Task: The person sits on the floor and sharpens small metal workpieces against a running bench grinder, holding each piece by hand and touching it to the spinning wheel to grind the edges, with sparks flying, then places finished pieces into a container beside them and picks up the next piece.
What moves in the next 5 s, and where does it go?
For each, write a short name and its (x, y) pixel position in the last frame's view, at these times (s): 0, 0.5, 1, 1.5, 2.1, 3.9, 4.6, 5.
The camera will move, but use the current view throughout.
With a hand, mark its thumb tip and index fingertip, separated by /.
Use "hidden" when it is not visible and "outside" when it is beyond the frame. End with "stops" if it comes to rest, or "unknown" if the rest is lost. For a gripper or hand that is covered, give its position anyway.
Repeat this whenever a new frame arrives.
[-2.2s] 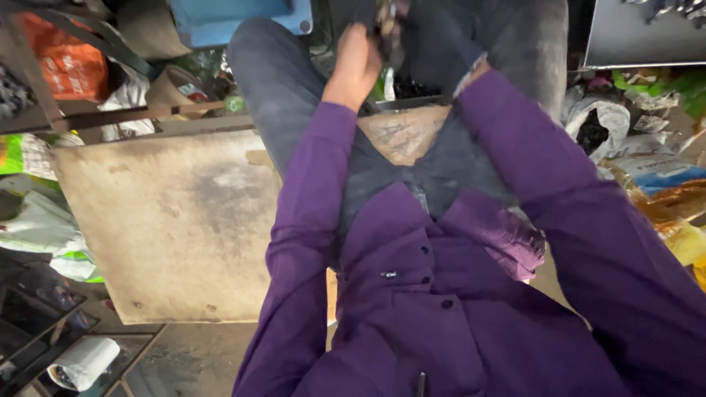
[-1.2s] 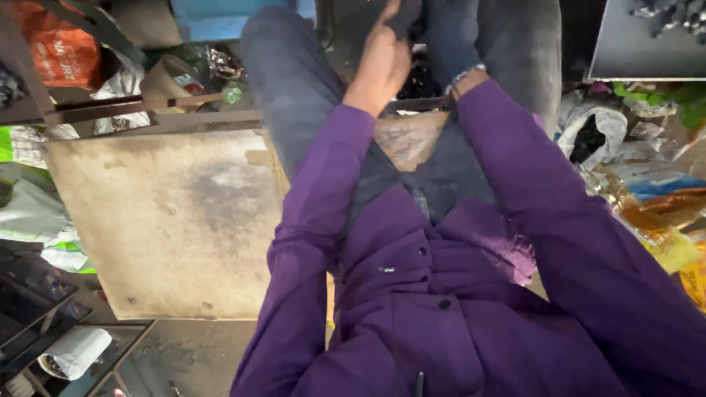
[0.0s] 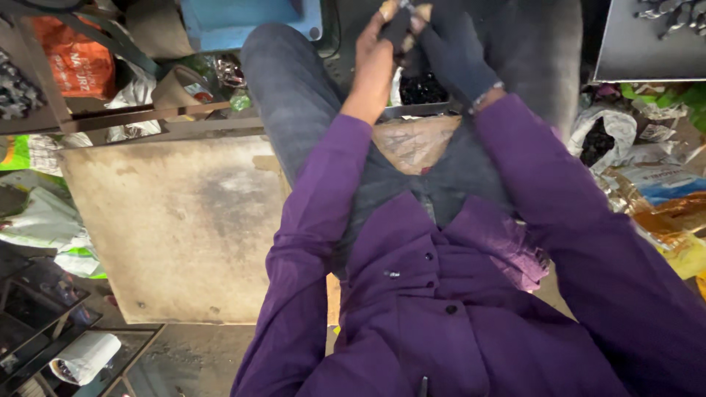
small metal workpiece: (405, 6) (421, 39) hidden hidden hidden hidden hidden hidden
small metal workpiece: hidden hidden hidden hidden hidden (414, 4) outside (398, 10)
left hand: (397, 32)/outside (405, 42)/(401, 12) (368, 35)/(376, 15) (352, 29)/(363, 13) (437, 71)/(440, 38) (389, 55)/(389, 8) (388, 13)/(404, 4) (385, 40)/(389, 13)
right hand: (414, 21)/(412, 23) (430, 28)/(440, 15) (444, 41)/(445, 28) (397, 75)/(391, 65) (435, 37)/(449, 24) outside (415, 1)/(408, 13) (409, 23)/(408, 22)

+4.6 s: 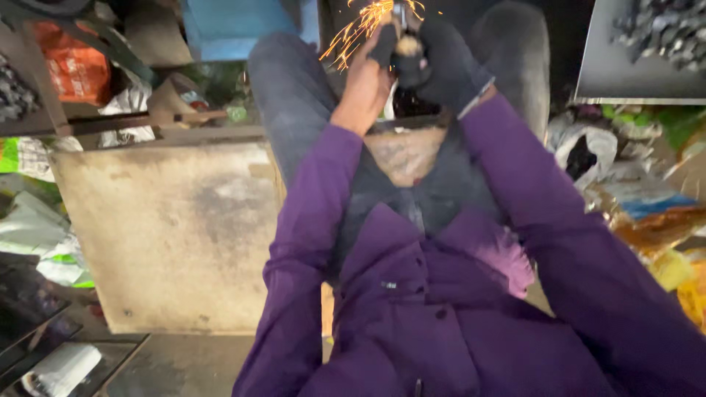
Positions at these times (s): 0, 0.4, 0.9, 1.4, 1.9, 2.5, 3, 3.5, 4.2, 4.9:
small metal workpiece: (399, 14) (393, 28) (414, 15) (400, 47) (406, 21) (410, 61) hidden hidden hidden hidden
left hand: (383, 31)/(399, 22) (380, 56)/(384, 30) (407, 37)/(409, 6) (382, 40)/(388, 20) (398, 52)/(395, 15) (389, 60)/(394, 23) (415, 109)/(434, 65) (405, 77)/(406, 50) (384, 34)/(394, 14) (386, 52)/(385, 20)
right hand: (409, 20)/(402, 31) (404, 41)/(403, 39) (428, 17)/(423, 24) (404, 43)/(402, 31) (420, 34)/(419, 36) (424, 48)/(422, 34) outside unknown

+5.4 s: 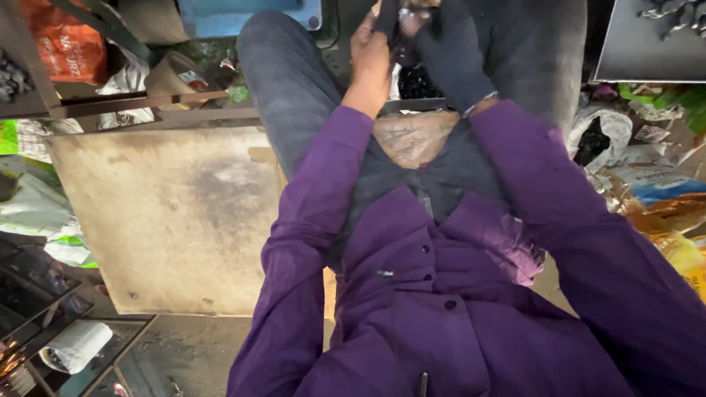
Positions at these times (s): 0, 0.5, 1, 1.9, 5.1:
left hand: (393, 22)/outside (409, 27)/outside (392, 23)/outside (398, 31)/(413, 22) (399, 20)/outside
right hand: (408, 21)/(413, 16) outside (414, 9)/(412, 8) outside (417, 14)/(414, 23)

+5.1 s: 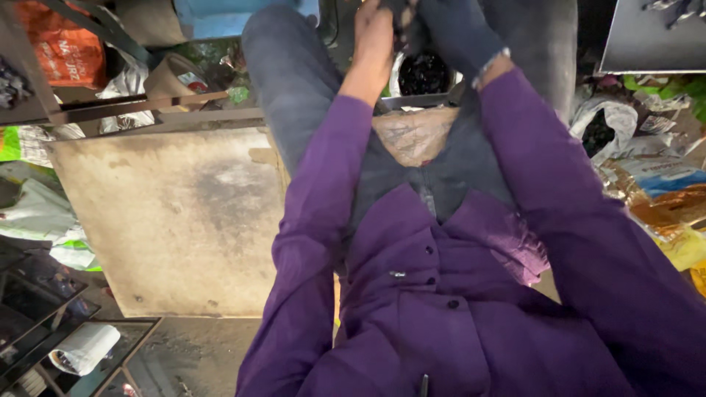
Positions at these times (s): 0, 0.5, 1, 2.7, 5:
left hand: (398, 16)/outside (421, 76)/(432, 30) (402, 33)/outside (408, 22)/outside (395, 44)/outside

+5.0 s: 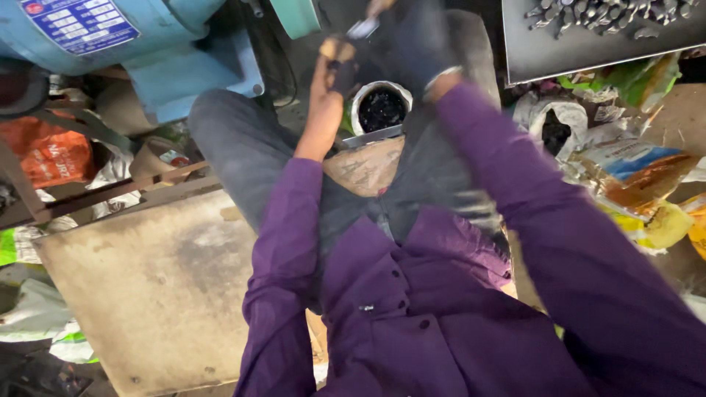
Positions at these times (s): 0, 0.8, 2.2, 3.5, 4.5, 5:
small metal workpiece: hidden hidden hidden (384, 14) (331, 45) (336, 54)
left hand: (340, 94)/(333, 53) (326, 59)/(332, 40) (343, 65)/(340, 37) (341, 86)/(341, 57) (330, 67)/(330, 47) (338, 71)/(333, 40)

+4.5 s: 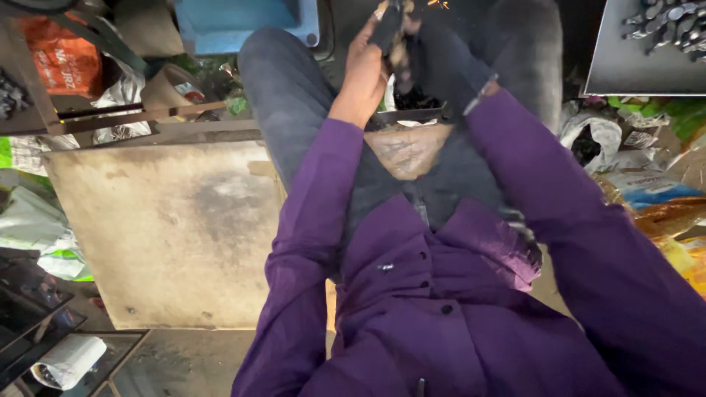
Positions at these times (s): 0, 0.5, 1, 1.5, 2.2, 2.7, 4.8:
small metal workpiece: (398, 7) (401, 18) (404, 29) (414, 12) hidden hidden hidden
left hand: (390, 30)/(395, 9) (396, 37)/(400, 0) (386, 35)/(391, 9) (399, 49)/(399, 4) (403, 86)/(407, 47) (413, 53)/(413, 21) (397, 38)/outside
right hand: (409, 22)/(403, 31) (424, 9)/(418, 15) (409, 31)/(416, 21) (431, 28)/(429, 19) unknown

